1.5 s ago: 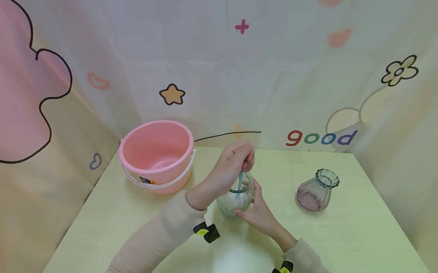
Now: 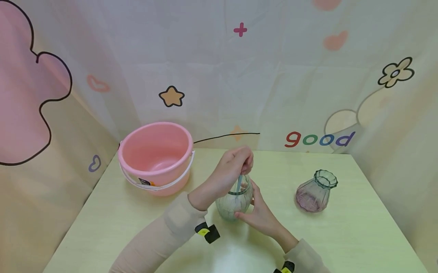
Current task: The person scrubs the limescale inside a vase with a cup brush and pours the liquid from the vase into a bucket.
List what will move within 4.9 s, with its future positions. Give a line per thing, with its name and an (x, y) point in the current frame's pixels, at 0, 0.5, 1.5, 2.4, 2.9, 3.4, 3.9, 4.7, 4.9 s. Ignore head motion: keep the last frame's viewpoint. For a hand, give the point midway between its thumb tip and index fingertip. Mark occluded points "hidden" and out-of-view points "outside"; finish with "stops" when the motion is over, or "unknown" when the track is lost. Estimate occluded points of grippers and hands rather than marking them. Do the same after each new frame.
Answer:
left hand: (247, 158) (250, 150) (249, 160) (248, 159) (250, 152) (248, 149) (248, 154) (248, 165) (248, 165)

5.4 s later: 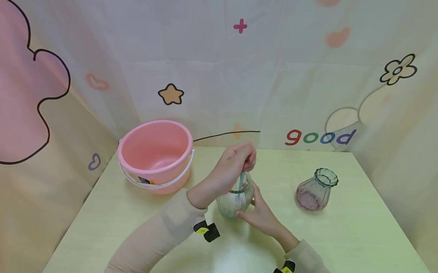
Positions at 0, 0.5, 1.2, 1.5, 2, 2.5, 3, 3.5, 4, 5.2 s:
blue-handled cup brush with white sponge head: (242, 180) (246, 174) (245, 184) (244, 185) (243, 186) (241, 180) (242, 174) (242, 170) (241, 165) (224, 128)
left hand: (250, 155) (255, 150) (255, 161) (253, 165) (251, 167) (247, 158) (248, 151) (249, 146) (247, 138) (215, 98)

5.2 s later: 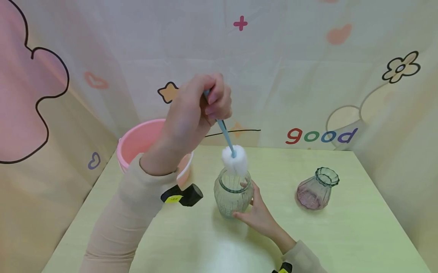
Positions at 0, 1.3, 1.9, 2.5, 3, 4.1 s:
blue-handled cup brush with white sponge head: (223, 127) (209, 157) (210, 162) (208, 164) (203, 172) (202, 184)
left hand: (214, 97) (207, 144) (209, 152) (212, 156) (203, 167) (187, 197)

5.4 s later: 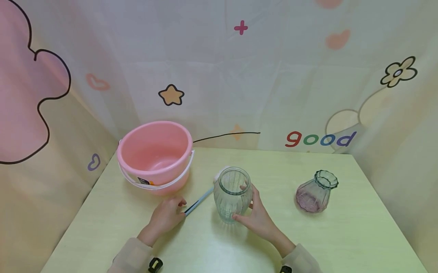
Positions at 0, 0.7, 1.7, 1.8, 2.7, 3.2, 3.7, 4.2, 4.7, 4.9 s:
tall clear ribbed glass vase: (233, 196) (233, 196) (233, 196) (233, 196) (232, 192) (232, 188) (235, 178) (234, 164) (231, 153) (229, 151)
left hand: (189, 205) (209, 199) (222, 195) (222, 195) (223, 193) (219, 190) (192, 185) (134, 153) (122, 146) (123, 147)
right hand: (240, 194) (239, 194) (236, 195) (236, 195) (237, 192) (238, 186) (241, 179) (241, 166) (238, 156) (236, 153)

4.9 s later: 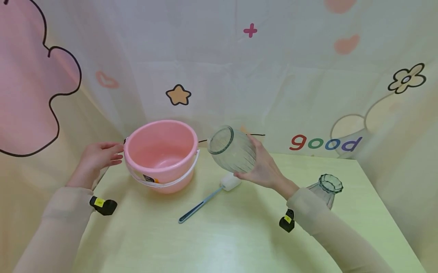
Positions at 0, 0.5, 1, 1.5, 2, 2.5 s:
tall clear ribbed glass vase: (234, 152) (226, 141) (218, 132) (209, 124) (201, 118) (196, 115)
right hand: (241, 154) (234, 143) (226, 134) (212, 126) (201, 124) (197, 123)

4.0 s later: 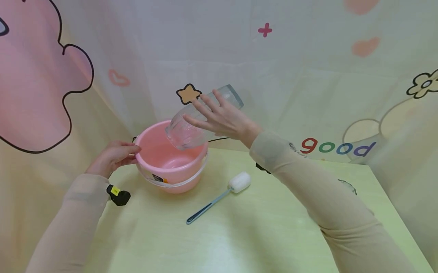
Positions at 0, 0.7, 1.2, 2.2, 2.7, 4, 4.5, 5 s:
tall clear ribbed glass vase: hidden (205, 121) (211, 117) (243, 133) (253, 149) (265, 171) (272, 174) (276, 173)

